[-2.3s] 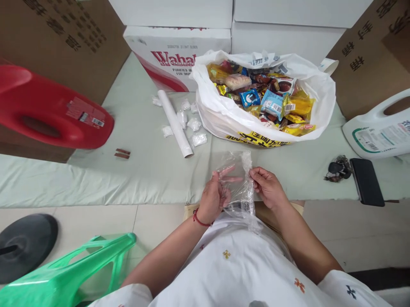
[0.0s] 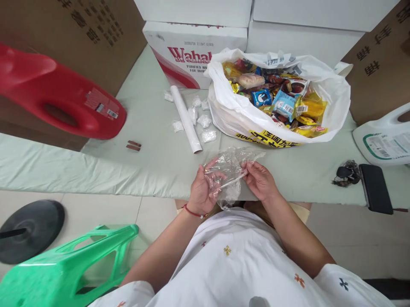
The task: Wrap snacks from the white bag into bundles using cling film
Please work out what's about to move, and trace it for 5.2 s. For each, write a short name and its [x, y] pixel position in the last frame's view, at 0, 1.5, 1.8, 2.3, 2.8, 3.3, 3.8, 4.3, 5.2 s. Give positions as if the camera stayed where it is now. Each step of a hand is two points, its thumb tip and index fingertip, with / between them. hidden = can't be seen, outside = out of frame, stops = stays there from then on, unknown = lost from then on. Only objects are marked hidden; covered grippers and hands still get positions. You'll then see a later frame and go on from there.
clear cling film sheet: [231, 173] [232, 168] [232, 168] [234, 172] [238, 172] [243, 175] [251, 181] [254, 186] [255, 199]
left hand: [203, 160]/[219, 160] [211, 168]/[207, 187] [212, 168]/[207, 186] [205, 168]/[199, 184] [215, 167]/[211, 184] [217, 164]/[208, 182] [221, 176]/[213, 194] [225, 178]/[225, 193] [232, 193]/[219, 204]
right hand: [247, 164]/[243, 165] [257, 169]/[256, 176] [252, 179]/[250, 174] [249, 188]/[246, 183] [260, 185]/[251, 183] [269, 183]/[263, 188] [289, 178]/[284, 182] [277, 191]/[278, 198] unknown

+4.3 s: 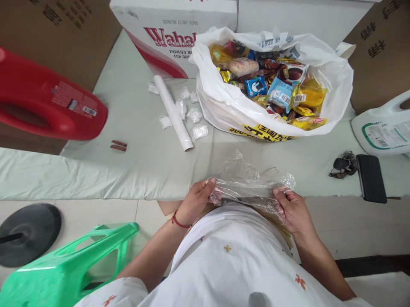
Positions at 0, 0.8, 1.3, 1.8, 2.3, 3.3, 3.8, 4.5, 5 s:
clear cling film sheet: [250, 183] [251, 198] [249, 197] [244, 183] [248, 182] [231, 188] [236, 184] [226, 176] [234, 173]
left hand: [218, 178]/[220, 192] [227, 192]/[214, 204] [222, 193]/[207, 199] [209, 174]/[203, 171] [213, 175]/[205, 176] [185, 208]/[183, 217] [205, 168]/[204, 172] [188, 155]/[191, 159] [191, 149]/[192, 151]

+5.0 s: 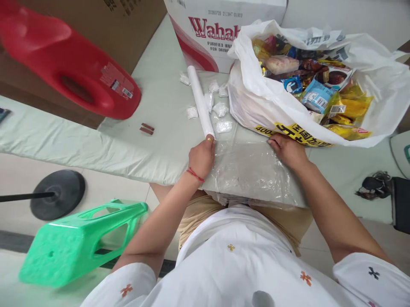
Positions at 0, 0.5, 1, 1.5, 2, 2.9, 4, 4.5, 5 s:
left hand: [213, 142]/[213, 144] [213, 143]/[211, 143] [215, 143]/[213, 142] [214, 142]/[212, 141] [216, 142]/[215, 142] [219, 173]/[212, 182] [216, 197]/[205, 208] unknown
right hand: [270, 141]/[270, 143] [284, 153]/[284, 152] [297, 145]/[296, 144] [290, 158]/[292, 160] [291, 153]/[293, 156] [222, 177]/[216, 164] stops

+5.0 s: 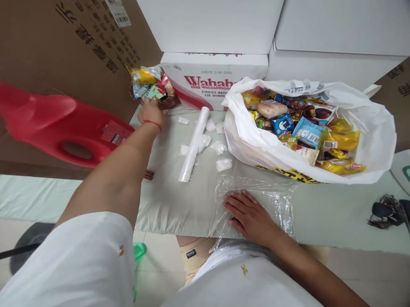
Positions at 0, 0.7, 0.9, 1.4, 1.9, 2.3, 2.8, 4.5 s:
pink plastic bowl: [156, 92] [160, 127] [164, 129] hidden [340, 82] [391, 12] [301, 187] [382, 105]
left hand: [170, 110]/[163, 106] [178, 141]/[179, 143] [178, 146]/[178, 151] [387, 174]/[334, 167] [278, 81]/[290, 84] [259, 73]/[303, 65] [219, 199]/[238, 181] [240, 198]/[240, 183]
right hand: [230, 221]/[223, 206] [231, 220]/[223, 207] [231, 220]/[223, 207] [231, 219]/[224, 208] [233, 214]/[226, 206] [232, 216]/[225, 203] [286, 193]/[262, 170] [378, 117]/[378, 116]

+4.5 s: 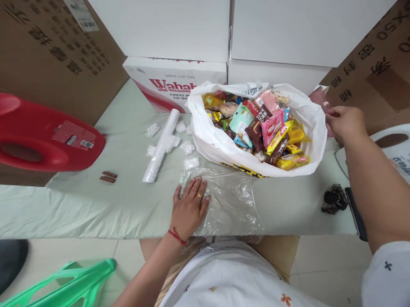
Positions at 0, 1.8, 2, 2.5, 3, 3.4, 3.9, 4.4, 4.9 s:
clear cling film sheet: [221, 201] [221, 201] [221, 201] [221, 201] [219, 204] [218, 205] [219, 204] [222, 206] [228, 208]
left hand: [206, 196]/[208, 181] [206, 196]/[208, 181] [208, 197]/[208, 181] [203, 202]/[198, 184] [203, 203]/[200, 185] [203, 204]/[201, 186] [201, 204]/[200, 186] [208, 212]/[208, 191] [204, 200]/[200, 181]
right hand: [323, 117]/[324, 117] [347, 132]/[351, 124] [291, 201]/[283, 193] [275, 200]/[272, 188] [243, 179]/[244, 182] [250, 182]/[255, 183] [249, 202]/[254, 205] [225, 213]/[217, 199] [247, 198]/[241, 191]

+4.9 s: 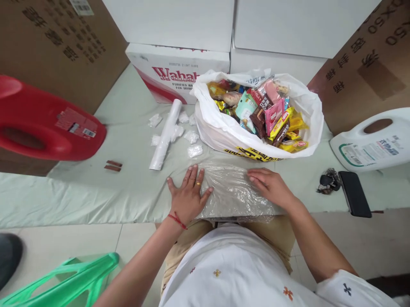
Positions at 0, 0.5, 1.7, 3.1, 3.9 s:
yellow wafer packet: [280, 125] [281, 134] [225, 186] [224, 191] [232, 193]
dark brown snack packet: [281, 134] hidden [273, 186] [283, 185] [283, 185]
right hand: [251, 180]/[244, 175] [285, 130]/[277, 128] [270, 176]/[273, 179] [230, 209]/[212, 177] [230, 190]/[229, 179]

